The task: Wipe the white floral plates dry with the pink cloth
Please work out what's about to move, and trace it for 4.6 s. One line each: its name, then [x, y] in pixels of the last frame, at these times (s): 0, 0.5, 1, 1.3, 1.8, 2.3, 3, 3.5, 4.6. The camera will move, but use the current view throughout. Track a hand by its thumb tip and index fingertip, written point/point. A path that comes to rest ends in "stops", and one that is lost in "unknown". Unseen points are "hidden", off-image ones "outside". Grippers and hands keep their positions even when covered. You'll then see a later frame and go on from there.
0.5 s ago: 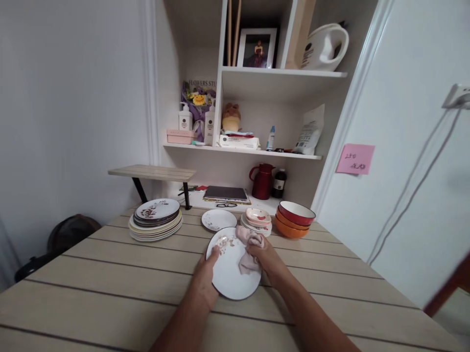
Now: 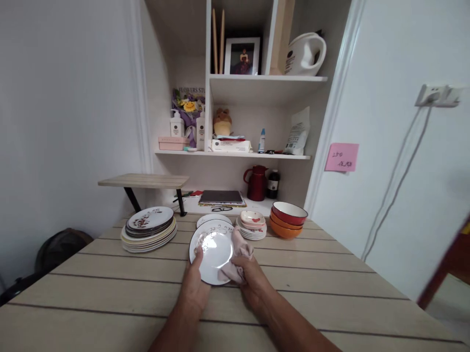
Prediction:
white floral plate: [215, 252] [235, 257] [234, 271] [232, 270] [229, 270] [235, 277] [222, 267] [235, 277] [244, 286]
pink cloth: [237, 259] [256, 248] [252, 251] [250, 253] [263, 237] [231, 261] [227, 269] [235, 261] [236, 297]
left hand: [205, 247]/[206, 240] [217, 251]/[216, 238] [224, 258]/[229, 255] [222, 258]/[229, 256] [221, 261]/[228, 258] [229, 264]/[232, 258] [219, 259]/[225, 254] [227, 260]/[231, 256] [218, 254]/[242, 261]
right hand: [231, 259]/[233, 243] [251, 249]/[248, 235] [249, 244]/[247, 236] [250, 245]/[250, 238] [264, 241]/[263, 225] [234, 267]/[227, 249] [236, 279]/[230, 239] [241, 264]/[234, 256] [243, 320]/[236, 310]

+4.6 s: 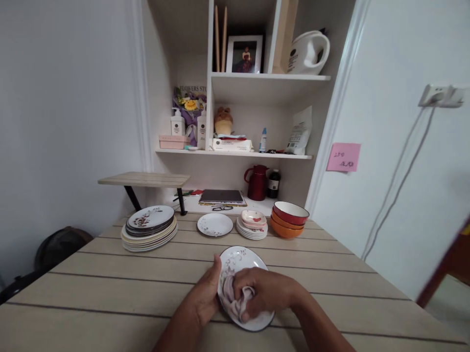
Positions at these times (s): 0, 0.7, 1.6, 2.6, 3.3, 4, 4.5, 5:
white floral plate: [245, 286] [243, 283] [239, 276] [239, 276] [247, 284] [240, 276] [233, 268] [216, 250]
pink cloth: [237, 297] [228, 263] [245, 268] [256, 283] [228, 264] [245, 253] [253, 264] [233, 275]
left hand: [220, 253]/[243, 260] [224, 253]/[239, 254] [220, 253]/[235, 256] [221, 252]/[235, 256] [231, 255]/[237, 255] [231, 257]/[235, 254] [228, 256]/[228, 250] [208, 248]/[209, 241]
right hand: [245, 320]/[238, 310] [232, 263]/[226, 254] [247, 263]/[245, 256] [257, 272]/[248, 270] [229, 263]/[225, 243] [246, 250]/[247, 244] [252, 253]/[254, 229] [231, 270]/[230, 247]

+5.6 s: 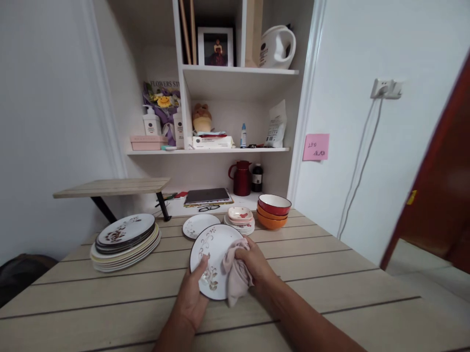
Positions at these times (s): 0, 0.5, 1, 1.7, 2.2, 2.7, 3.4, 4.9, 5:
white floral plate: [218, 261] [218, 264] [218, 265] [223, 265] [225, 267] [225, 268] [202, 267] [236, 279] [236, 277]
pink cloth: [236, 271] [237, 274] [239, 273] [241, 272] [243, 275] [243, 275] [220, 262] [218, 265] [224, 260]
left hand: [213, 257]/[213, 247] [213, 258]/[215, 250] [213, 260]/[215, 250] [218, 259]/[216, 249] [219, 260]/[215, 249] [219, 260]/[214, 248] [200, 265]/[198, 258] [209, 256]/[228, 252] [210, 257]/[229, 253]
right hand: [235, 257]/[232, 240] [240, 256]/[232, 229] unknown

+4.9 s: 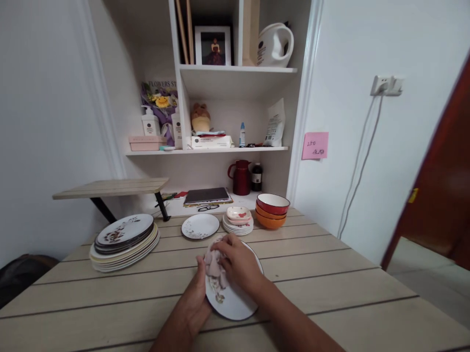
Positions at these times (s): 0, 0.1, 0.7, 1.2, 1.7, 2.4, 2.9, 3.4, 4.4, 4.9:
white floral plate: [234, 279] [233, 277] [223, 267] [223, 271] [232, 277] [224, 264] [219, 267] [230, 275] [221, 271] [222, 273]
pink cloth: [215, 265] [221, 260] [212, 291] [227, 267] [212, 267] [210, 293] [225, 262] [211, 261] [222, 262] [210, 272]
left hand: [206, 256]/[226, 252] [207, 257]/[227, 253] [197, 254]/[218, 249] [201, 253]/[219, 247] [203, 254]/[223, 250] [202, 254]/[218, 251] [202, 253]/[215, 247] [203, 253]/[222, 250] [206, 254]/[216, 250] [207, 255]/[216, 250]
right hand: [225, 264]/[212, 251] [231, 258]/[219, 247] [223, 286]/[206, 278] [238, 266]/[224, 258] [221, 262]/[207, 254] [218, 286]/[202, 280] [234, 259]/[224, 249] [220, 257]/[209, 246] [230, 258]/[224, 246] [216, 269]/[208, 252]

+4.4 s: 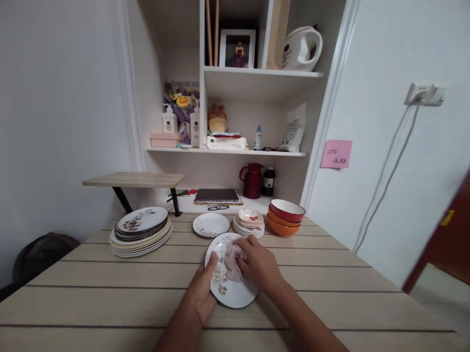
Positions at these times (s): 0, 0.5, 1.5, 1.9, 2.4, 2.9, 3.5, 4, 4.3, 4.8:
white floral plate: [232, 270] [233, 271] [222, 263] [227, 257] [228, 259] [214, 285] [237, 246] [220, 266] [235, 250] [218, 268]
pink cloth: [233, 261] [221, 269] [221, 259] [226, 258] [228, 260] [223, 254] [235, 263] [220, 255] [227, 262] [220, 260]
left hand: [218, 251]/[227, 249] [219, 251]/[227, 248] [214, 253]/[213, 246] [207, 249]/[199, 233] [222, 269]/[223, 250] [215, 262]/[232, 243] [221, 267]/[234, 249] [207, 264]/[215, 239] [211, 269]/[223, 252] [205, 260]/[215, 242]
right hand: [241, 258]/[236, 245] [227, 267]/[219, 249] [235, 250]/[222, 251] [243, 243]/[230, 245] [246, 241]/[228, 246] [231, 252]/[215, 255] [257, 235]/[239, 236] [240, 245]/[222, 247] [253, 238]/[238, 240] [238, 246]/[221, 250]

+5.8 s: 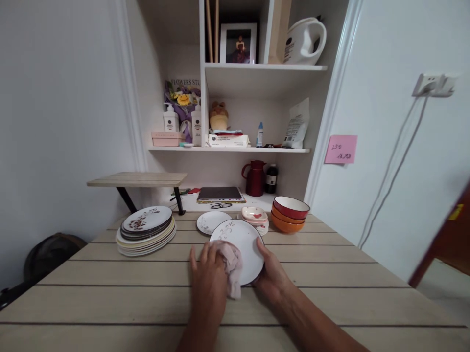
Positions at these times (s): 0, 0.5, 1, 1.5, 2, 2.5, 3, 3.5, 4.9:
white floral plate: [236, 252] [221, 279] [226, 266] [227, 262] [222, 265] [236, 250] [225, 265] [222, 267] [236, 250]
pink cloth: [231, 264] [228, 260] [241, 265] [223, 257] [237, 277] [236, 269] [214, 264] [233, 274] [244, 274]
left hand: [218, 266]/[225, 251] [214, 264]/[219, 234] [240, 271]/[237, 250] [218, 268]/[227, 245] [226, 276]/[240, 247] [224, 278]/[236, 250] [208, 266]/[215, 241] [224, 279]/[236, 248] [233, 287]/[251, 260]
right hand: [254, 238]/[239, 241] [238, 247]/[221, 252] [244, 243]/[227, 250] [247, 241]/[228, 246] [245, 242]/[227, 247] [256, 236]/[237, 240] [244, 244]/[227, 247] [243, 244]/[224, 251] [255, 237]/[235, 244]

